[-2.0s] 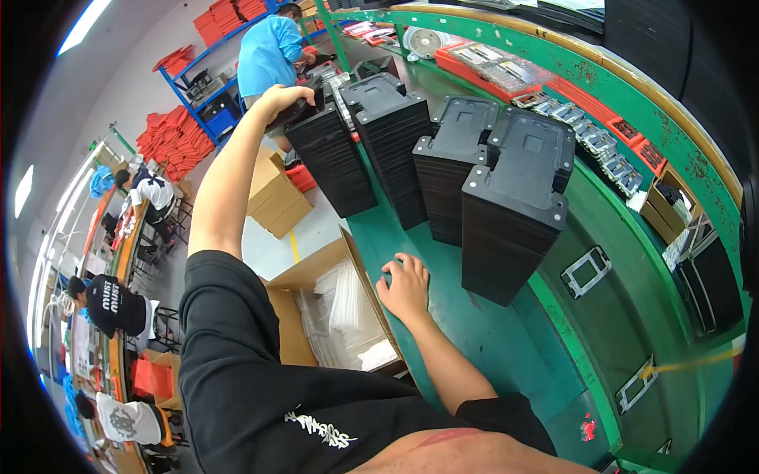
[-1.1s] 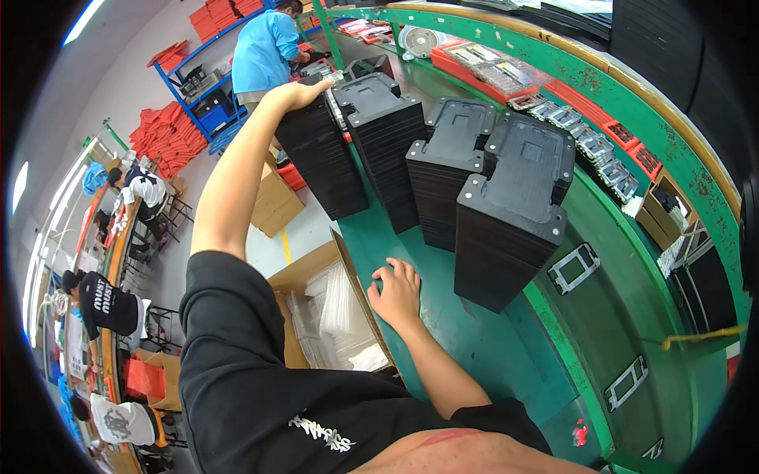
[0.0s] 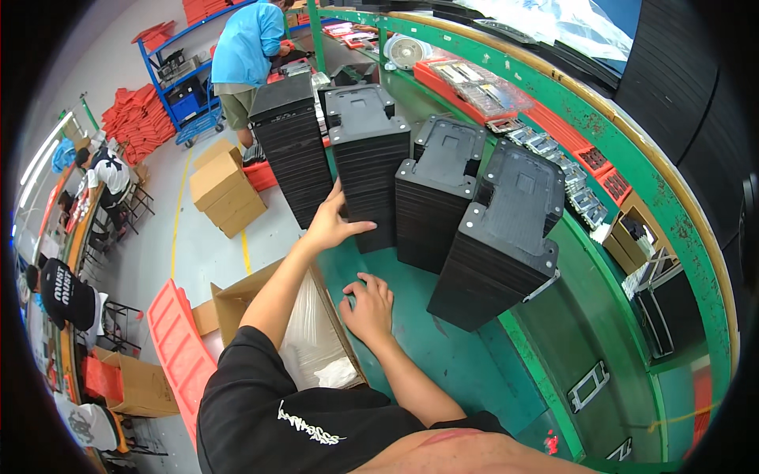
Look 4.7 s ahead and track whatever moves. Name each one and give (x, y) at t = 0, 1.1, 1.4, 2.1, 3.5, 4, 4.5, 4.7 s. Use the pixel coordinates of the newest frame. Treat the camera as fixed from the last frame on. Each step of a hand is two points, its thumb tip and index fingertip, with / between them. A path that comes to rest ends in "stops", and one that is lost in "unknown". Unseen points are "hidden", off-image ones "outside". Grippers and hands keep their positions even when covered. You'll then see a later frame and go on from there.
stack of black trays: (369, 172) (383, 326) (406, 341) (455, 349) (539, 343) (521, 315) (521, 341) (566, 364)
black fixture tray: (363, 113) (382, 287) (409, 332) (482, 326) (595, 303) (563, 265) (571, 310) (634, 354)
silver phone frame: (542, 284) (542, 284) (542, 284) (585, 265) (595, 421) stops
silver phone frame: (588, 386) (588, 386) (588, 386) (588, 386) hidden (590, 351) (573, 413) (564, 437)
left hand: (372, 222)/(361, 199) (378, 396)/(378, 359) (366, 404)/(379, 374) (390, 402)/(424, 365) (459, 394)/(489, 326) (453, 380)/(469, 354) (446, 393)/(451, 329) (471, 408)/(487, 339)
right hand: (348, 300)/(351, 293) (400, 391)/(417, 365) (533, 325)/(526, 328) (583, 279)/(588, 283) (628, 409)/(629, 403) (569, 341)/(570, 337) (581, 333)/(587, 328) (592, 410)/(592, 408)

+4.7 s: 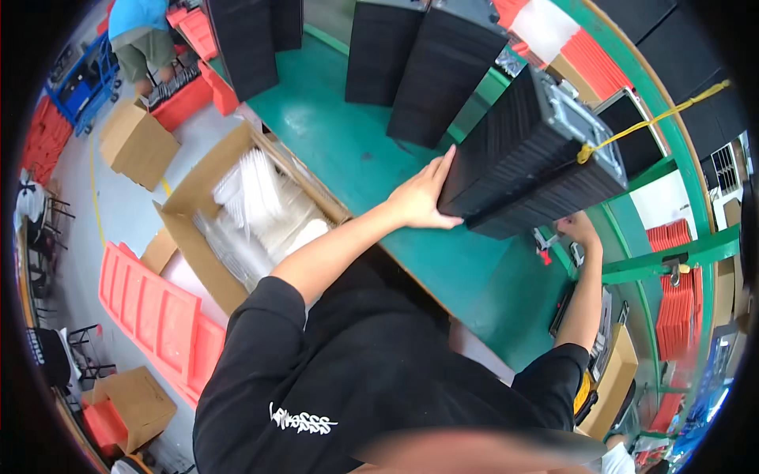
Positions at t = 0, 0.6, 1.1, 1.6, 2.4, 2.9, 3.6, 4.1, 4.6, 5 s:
stack of black trays: (522, 164) (489, 148) (521, 172) stops
black fixture tray: (581, 128) (530, 89) (569, 127) stops
phone screen panel: (564, 293) (568, 287) (529, 229) (504, 246) (524, 207) (560, 79) (563, 113) (558, 119) (555, 120) (549, 121)
left hand: (454, 223)/(445, 145) (442, 216)/(439, 160) (533, 296)/(537, 230) (510, 284)/(526, 229) (525, 202)/(537, 212) (563, 89)/(561, 46) (559, 122)/(579, 80) (561, 130)/(585, 78) (561, 133)/(584, 78) (536, 107)/(567, 73)
right hand: (559, 222)/(558, 222) (563, 302)/(568, 305) (534, 302)/(542, 281) (577, 267)/(568, 263) (526, 284)/(511, 247) (619, 180)/(634, 156) (589, 173)/(618, 142) (589, 179)/(598, 150) stops

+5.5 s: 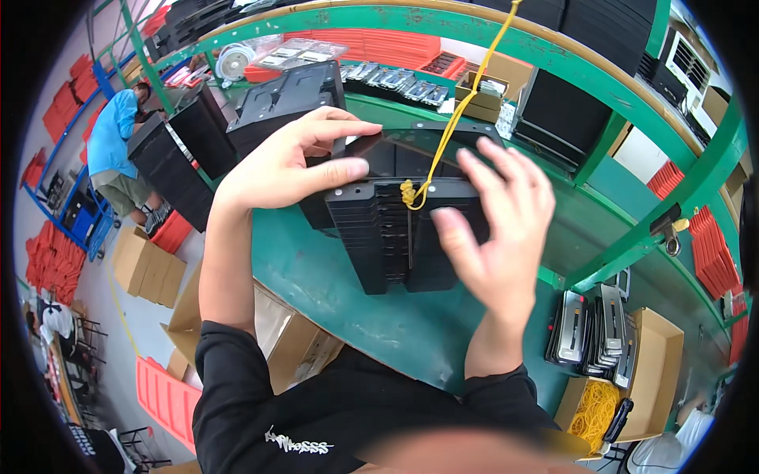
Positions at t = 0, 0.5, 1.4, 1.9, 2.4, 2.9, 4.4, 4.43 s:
black fixture tray: (409, 164) (409, 164) (409, 164) (424, 169) (424, 188) (297, 160) (326, 264) (321, 267)
phone screen panel: (409, 155) (415, 157) (415, 157) (417, 163) (416, 180) (294, 147) (326, 262) (321, 266)
metal pick on yellow rubber-band cord: (409, 199) (441, 225) (456, 233) (433, 238) (460, 257) (636, 258) hidden hidden
left hand: (357, 166)/(378, 132) (376, 170)/(390, 137) (360, 239)/(400, 158) (375, 232)/(400, 153) (394, 260)/(409, 174) (227, 227)/(260, 177) (341, 303)/(323, 258) (341, 304)/(320, 257)
right hand: (446, 211)/(465, 171) (434, 232)/(466, 216) (448, 248)/(439, 241) (427, 255)/(420, 254) (441, 274)/(435, 271) (638, 285)/(626, 260) (531, 180)/(533, 183) (544, 181)/(546, 188)

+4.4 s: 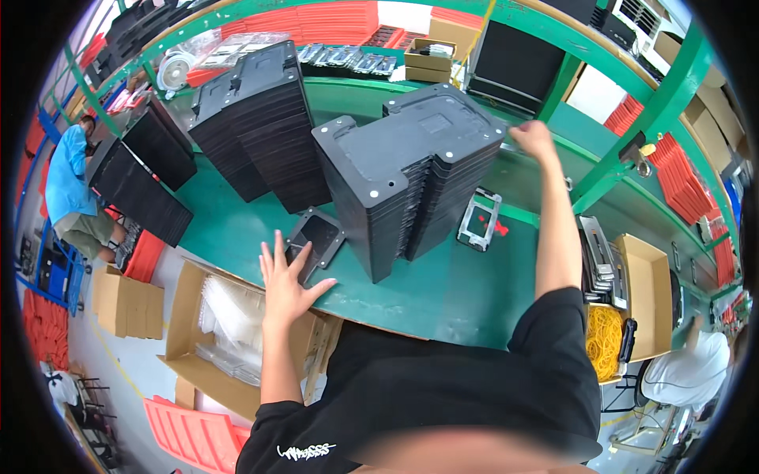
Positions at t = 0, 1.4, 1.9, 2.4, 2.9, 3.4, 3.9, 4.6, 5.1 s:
black fixture tray: (311, 245) (332, 259) stops
silver phone frame: (508, 143) (427, 131) stops
phone screen panel: (312, 243) (334, 257) stops
phone screen panel: (566, 268) (566, 268) (565, 260) (485, 273) (465, 299) (457, 267) (220, 252) (470, 118) (493, 130)
left hand: (337, 280)/(309, 235) (340, 265)/(323, 245) (453, 306)/(460, 297) (489, 316)/(490, 260) (463, 323)/(467, 278) (415, 276)/(463, 276) (213, 350)/(259, 219) (418, 137)/(410, 73) (446, 150)/(445, 76)
right hand: (517, 134)/(519, 141) (543, 198)/(557, 196) (563, 278)/(571, 268) (493, 303)/(493, 281) (511, 264)/(510, 269) (513, 251)/(509, 234) (547, 125)/(525, 132) (548, 143)/(519, 100) (504, 173)/(509, 122)

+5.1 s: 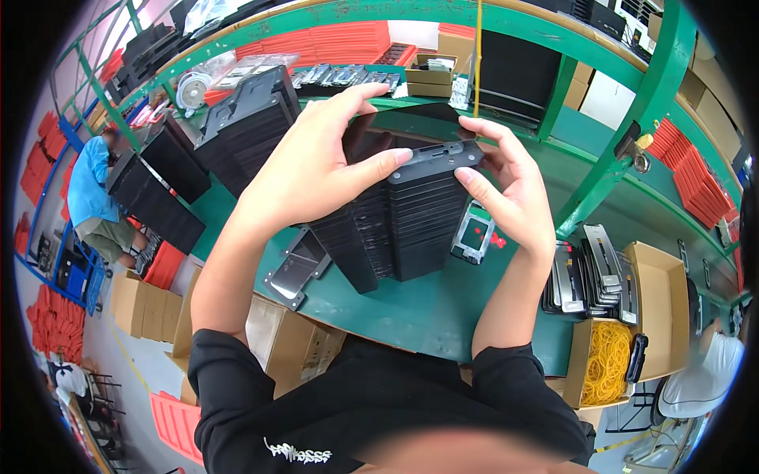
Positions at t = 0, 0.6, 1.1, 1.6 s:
phone screen panel: (403, 130) (394, 137) (382, 145) (367, 152)
left hand: (389, 159)/(382, 89) (375, 163)/(366, 87) (305, 178)/(305, 132) (319, 172)/(341, 147)
right hand: (458, 175)/(461, 123) (455, 180)/(454, 137) (449, 182)/(454, 138) (528, 133)/(507, 117)

